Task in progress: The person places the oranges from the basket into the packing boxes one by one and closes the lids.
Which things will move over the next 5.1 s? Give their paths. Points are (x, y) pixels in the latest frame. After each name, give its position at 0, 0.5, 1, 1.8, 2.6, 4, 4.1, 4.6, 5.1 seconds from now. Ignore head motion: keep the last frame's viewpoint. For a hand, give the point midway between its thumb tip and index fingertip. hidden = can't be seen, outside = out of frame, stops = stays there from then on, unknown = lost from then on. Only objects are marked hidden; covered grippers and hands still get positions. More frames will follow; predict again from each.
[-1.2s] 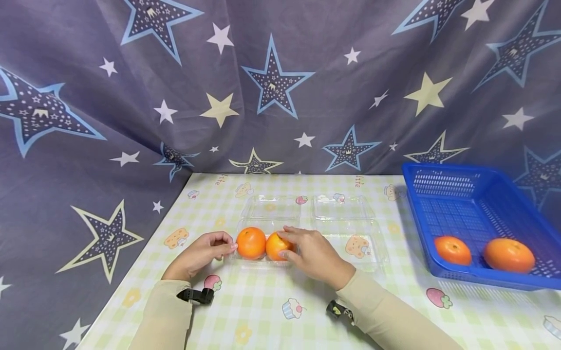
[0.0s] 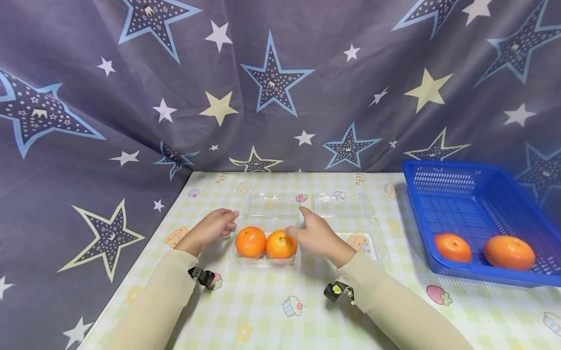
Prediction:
left hand: (230, 212) (237, 210) (237, 207) (233, 206) (225, 205) (224, 221) stops

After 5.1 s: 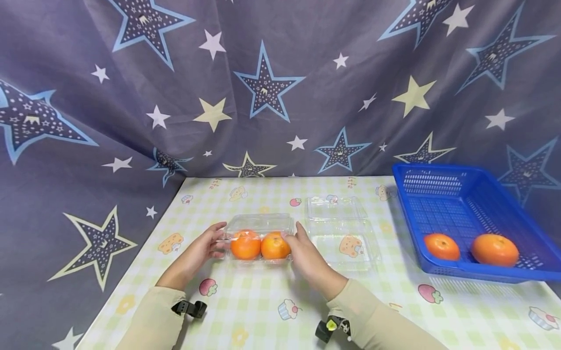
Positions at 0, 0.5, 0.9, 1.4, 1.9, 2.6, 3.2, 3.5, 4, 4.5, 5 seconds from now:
left hand: (218, 225) (219, 238) (219, 243) (218, 252) (215, 259) stops
right hand: (284, 226) (284, 235) (282, 239) (277, 247) stops

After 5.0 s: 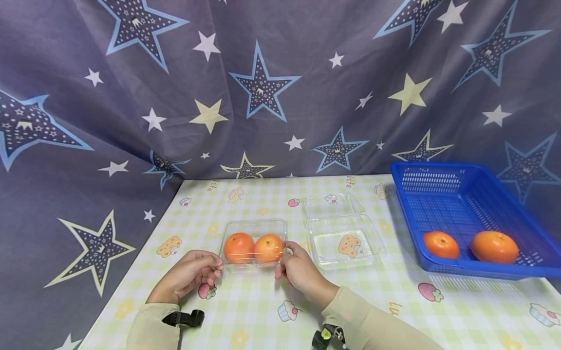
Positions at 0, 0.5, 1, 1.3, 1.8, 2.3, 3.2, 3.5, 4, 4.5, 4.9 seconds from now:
left hand: (215, 263) (215, 262) (213, 262) (210, 252) (222, 237) (251, 235) (296, 237) (306, 240) (310, 245) stops
right hand: (277, 249) (278, 248) (276, 249) (284, 246) (291, 238) (305, 227) (342, 227) (357, 222) (378, 220) (395, 219) (413, 222)

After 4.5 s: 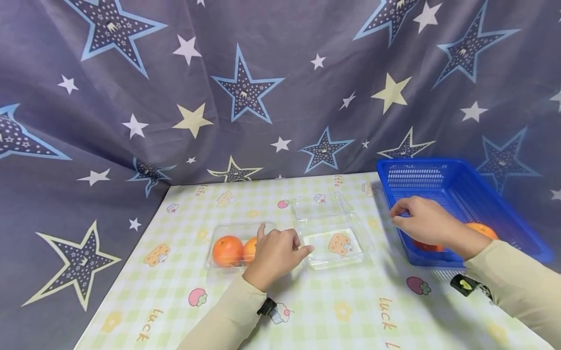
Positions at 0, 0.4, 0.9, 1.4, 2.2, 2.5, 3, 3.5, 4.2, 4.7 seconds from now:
orange: (429, 245) (429, 245) (423, 239) (422, 238) (422, 232) (422, 229) (427, 222) (422, 217) (384, 214) (366, 219)
right hand: (380, 217) (397, 219) (404, 227) (409, 236) (406, 231) (408, 222) (415, 213) (411, 209) (377, 207) (356, 213)

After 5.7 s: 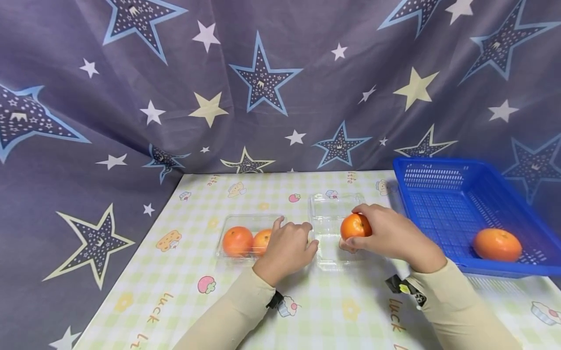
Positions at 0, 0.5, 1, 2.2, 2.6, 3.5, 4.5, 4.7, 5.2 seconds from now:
orange: (356, 229) (346, 236) (339, 241) (332, 243) stops
right hand: (341, 228) (334, 234) (328, 240) (320, 247) (319, 246) (321, 242) stops

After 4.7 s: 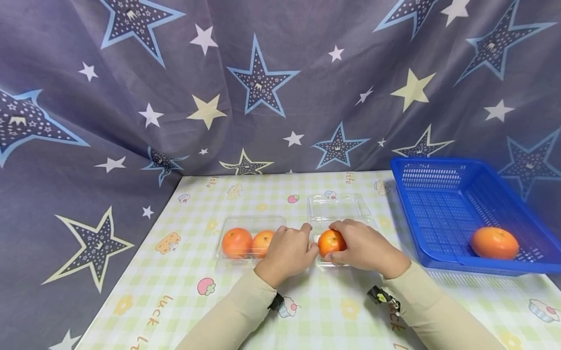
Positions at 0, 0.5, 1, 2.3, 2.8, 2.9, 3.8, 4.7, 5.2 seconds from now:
right hand: (321, 242) (320, 240) (325, 233) (362, 216) (382, 214) (384, 215) (421, 216) (448, 222) unknown

